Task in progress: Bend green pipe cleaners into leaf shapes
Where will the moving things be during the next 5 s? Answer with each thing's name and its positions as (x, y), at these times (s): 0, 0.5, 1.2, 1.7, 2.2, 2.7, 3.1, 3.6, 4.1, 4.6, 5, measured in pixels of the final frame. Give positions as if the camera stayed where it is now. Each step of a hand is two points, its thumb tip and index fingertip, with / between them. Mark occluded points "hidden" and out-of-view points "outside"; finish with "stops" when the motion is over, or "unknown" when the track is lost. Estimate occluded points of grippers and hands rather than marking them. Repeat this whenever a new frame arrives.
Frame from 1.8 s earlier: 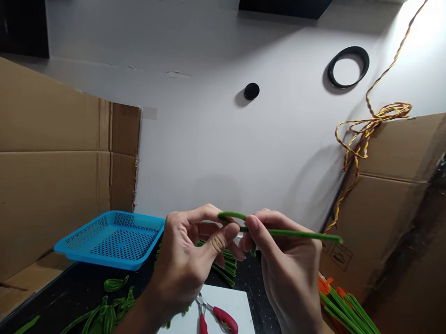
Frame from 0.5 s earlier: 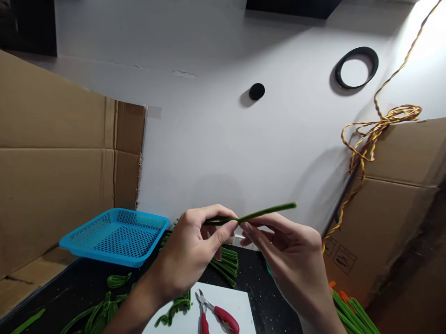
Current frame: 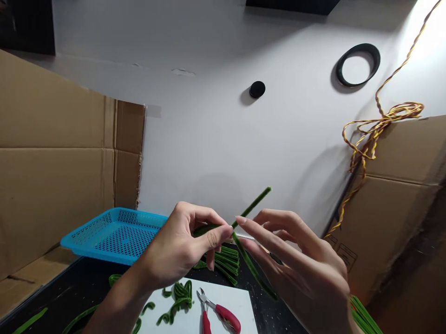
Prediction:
green pipe cleaner: (232, 229) (238, 237) (235, 220) (236, 227) (239, 225) (244, 221) (245, 227) (251, 229) (260, 223) (245, 223) (230, 212)
left hand: (241, 235)/(234, 243) (230, 230)/(241, 244) (229, 222)/(232, 231) (244, 236)/(245, 231) (238, 220)/(226, 233) (240, 221)/(232, 232) (231, 206)/(228, 222) (232, 221)/(228, 233) (232, 211)/(229, 207) (245, 221)/(237, 228) (226, 210)/(221, 212)
right hand: (252, 239)/(239, 221) (249, 236)/(238, 236) (234, 218)/(231, 227) (236, 230)/(236, 233) (231, 235)/(237, 234) (242, 222)/(242, 222) (236, 222)/(234, 232) (238, 231)/(244, 244) (255, 213)/(247, 212) (245, 218)/(236, 222) (238, 218)/(233, 220)

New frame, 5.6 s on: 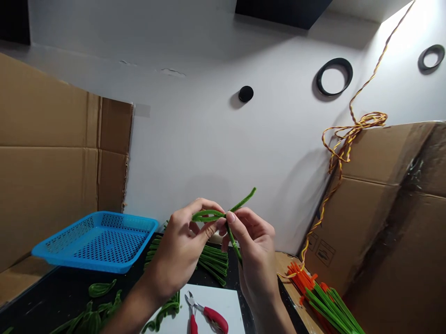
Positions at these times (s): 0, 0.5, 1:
green pipe cleaner: (226, 215) (218, 222) (219, 216)
left hand: (229, 215)/(223, 217) (219, 219)/(220, 235) (219, 211)/(217, 220)
right hand: (227, 211)/(222, 223) (239, 213)/(223, 232) (223, 213)/(219, 228)

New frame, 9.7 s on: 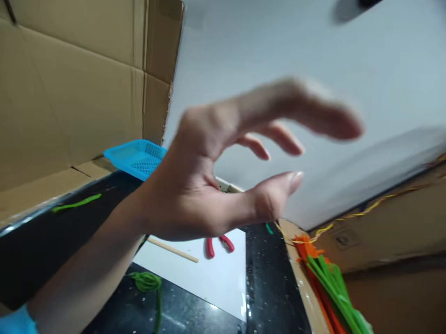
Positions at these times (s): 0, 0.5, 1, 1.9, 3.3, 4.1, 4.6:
green pipe cleaner: hidden (327, 183) (319, 182) (321, 173) (313, 168) (292, 164) (280, 158)
left hand: (284, 178)/(327, 156) (316, 186)/(310, 156) (292, 178)/(302, 193) (310, 169)/(307, 174) (300, 175)/(322, 169) (298, 169)/(289, 164) (287, 162)/(272, 166)

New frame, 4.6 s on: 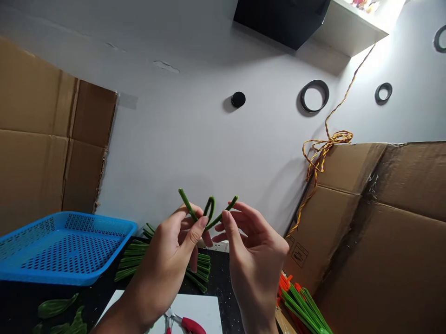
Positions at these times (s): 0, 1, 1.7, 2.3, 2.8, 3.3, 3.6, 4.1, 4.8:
green pipe cleaner: (207, 213) (203, 218) (207, 218) (206, 226) (206, 230) (206, 229) (204, 229) (206, 231) (203, 222)
left hand: (212, 218)/(207, 219) (208, 215)/(209, 217) (214, 226)/(209, 240) (219, 234)/(207, 243) (206, 212)/(205, 217) (211, 220)/(211, 218) (208, 218)/(208, 208) (218, 241)/(222, 228) (213, 222)/(212, 218)
right hand: (224, 211)/(227, 204) (218, 216)/(210, 209) (217, 216)/(216, 208) (217, 218)/(218, 220) (218, 216)/(218, 219) (216, 216)/(214, 218) (213, 218)/(208, 220) (215, 218)/(211, 220) (217, 217)/(214, 215)

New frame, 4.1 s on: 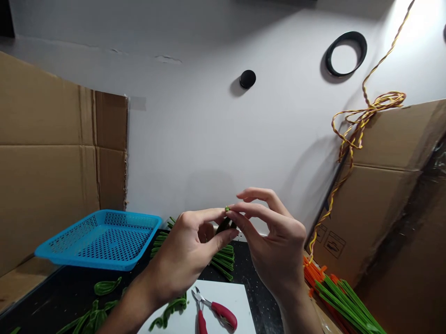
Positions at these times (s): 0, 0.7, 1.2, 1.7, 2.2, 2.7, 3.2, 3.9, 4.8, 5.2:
green pipe cleaner: (224, 223) (221, 213) (215, 209) (205, 205) (204, 211) (211, 205) (210, 206) (213, 217) (211, 221) (207, 239)
left hand: (238, 232)/(242, 219) (231, 213)/(230, 209) (230, 205)/(220, 208) (224, 210)/(214, 220) (224, 218)/(220, 221) (215, 206)/(211, 223) (218, 209)/(206, 227) (229, 226)/(223, 226) (225, 234)/(223, 215) (230, 261)/(230, 245)
right hand: (233, 208)/(229, 211) (235, 207)/(231, 206) (233, 210)/(225, 213) (226, 222)/(215, 218) (214, 224)/(206, 202) (218, 216)/(213, 210) (220, 218)/(213, 210) (227, 213)/(224, 217) (247, 213)/(224, 208) (235, 216)/(224, 218)

